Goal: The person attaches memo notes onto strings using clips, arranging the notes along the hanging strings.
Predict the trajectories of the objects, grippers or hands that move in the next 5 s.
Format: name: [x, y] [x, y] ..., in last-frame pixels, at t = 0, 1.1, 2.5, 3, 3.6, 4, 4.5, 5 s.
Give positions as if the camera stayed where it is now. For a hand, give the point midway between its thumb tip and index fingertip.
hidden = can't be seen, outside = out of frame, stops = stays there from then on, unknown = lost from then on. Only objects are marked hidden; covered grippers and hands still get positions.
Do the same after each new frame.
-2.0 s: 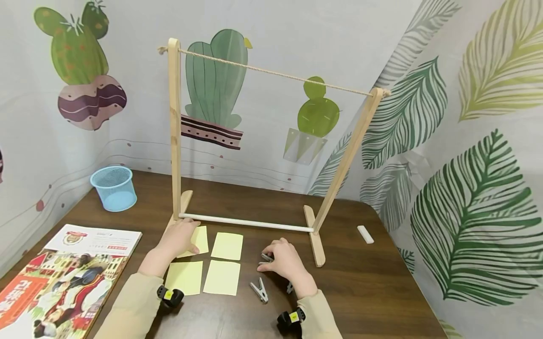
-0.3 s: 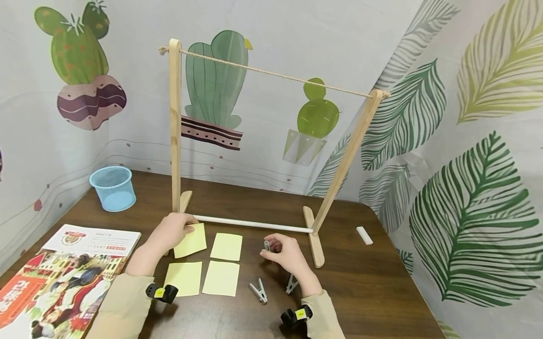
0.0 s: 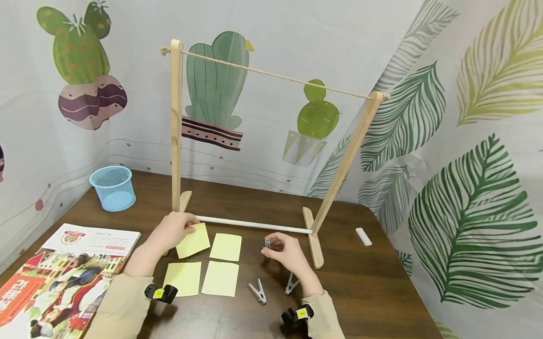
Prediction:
yellow memo note: [193, 241] [234, 225] [316, 143] [334, 122] [341, 117] stops
gray clothespin clip: [268, 243] [290, 224] [364, 103] [364, 81] [359, 86] stops
left hand: [198, 228] [232, 218] [309, 134] [327, 112] [334, 106] [334, 105] [335, 105] [328, 115]
right hand: [264, 247] [290, 221] [371, 92] [372, 70] [365, 73] stops

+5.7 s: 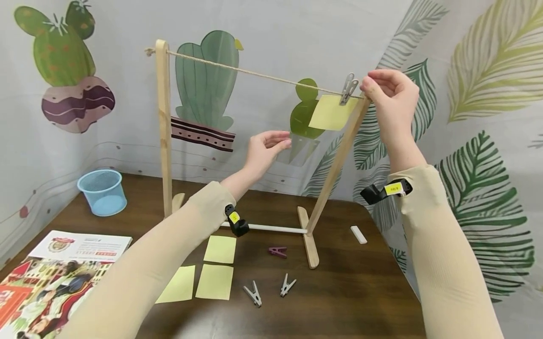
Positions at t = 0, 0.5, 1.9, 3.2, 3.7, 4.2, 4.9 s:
purple clothespin clip: [277, 250] [277, 250] [277, 250] [277, 250] [277, 251] [282, 241] [289, 239]
left hand: [292, 137] [263, 170] [223, 237] [222, 245] stops
right hand: [366, 76] [353, 121] [286, 239] [282, 255] [283, 255] [287, 244] [292, 235]

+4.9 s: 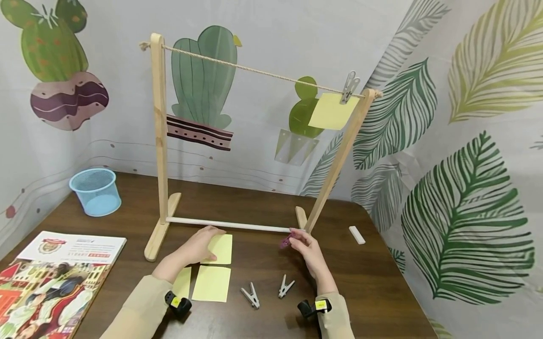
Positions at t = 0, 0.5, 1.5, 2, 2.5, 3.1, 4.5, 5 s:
yellow memo note: [220, 249] [220, 249] [219, 247] [219, 246] [219, 248] [220, 248] [242, 212] [258, 178]
purple clothespin clip: [288, 239] [290, 243] [289, 245] [288, 246] [287, 246] [287, 245] [289, 201] [295, 159]
left hand: [221, 247] [222, 246] [223, 239] [223, 235] [224, 238] [226, 239] [239, 206] [252, 174]
right hand: [291, 236] [291, 236] [290, 239] [290, 239] [289, 239] [290, 238] [291, 199] [297, 156]

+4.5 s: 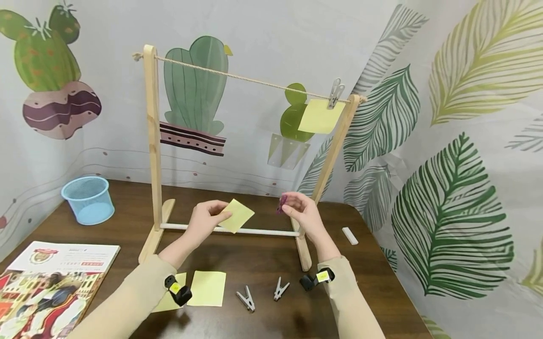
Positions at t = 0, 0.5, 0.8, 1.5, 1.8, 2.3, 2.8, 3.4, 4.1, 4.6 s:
yellow memo note: [236, 216] [251, 181] [262, 154] [276, 114] [281, 112] stops
purple clothespin clip: [282, 203] [286, 163] [291, 132] [300, 77] [297, 76] [295, 78] [292, 82] [289, 85] stops
left hand: [233, 210] [245, 178] [254, 150] [267, 110] [272, 107] [273, 106] [273, 104] [274, 104] [274, 108] [267, 114]
right hand: [283, 201] [288, 160] [296, 126] [303, 69] [299, 65] [297, 67] [293, 71] [291, 74] [291, 71] [299, 63]

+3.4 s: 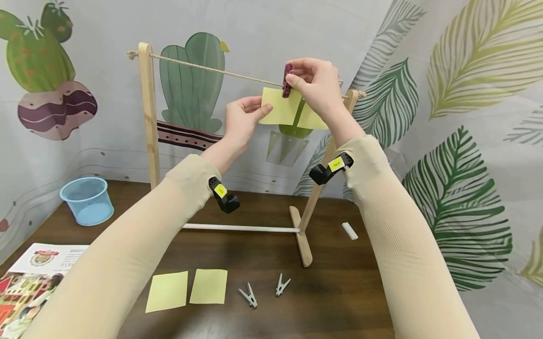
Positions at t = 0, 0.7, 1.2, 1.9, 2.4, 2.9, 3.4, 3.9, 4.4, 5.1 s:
left hand: [271, 101] [271, 105] [265, 111] [246, 142] [228, 182] [205, 203] [199, 224] [195, 232] [197, 248] [188, 273]
right hand: [288, 69] [288, 67] [296, 58] [293, 125] [283, 176] [274, 208] [258, 230] [246, 250] [245, 275] [247, 285]

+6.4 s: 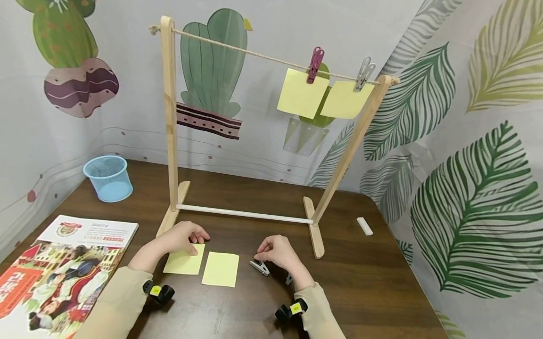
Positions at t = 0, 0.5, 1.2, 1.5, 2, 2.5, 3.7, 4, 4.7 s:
yellow memo note: [184, 260] [184, 258] [184, 258] [185, 258] [184, 257] [185, 258] [183, 257] [184, 255] [194, 236]
gray clothespin clip: [260, 267] [260, 267] [258, 264] [257, 263] [257, 262] [257, 261] [255, 258] [254, 258] [252, 242]
left hand: [204, 248] [201, 248] [197, 257] [196, 257] [194, 256] [196, 258] [195, 246] [195, 243] [201, 221]
right hand: [258, 257] [259, 255] [257, 267] [258, 267] [258, 266] [257, 264] [255, 262] [253, 261] [250, 246]

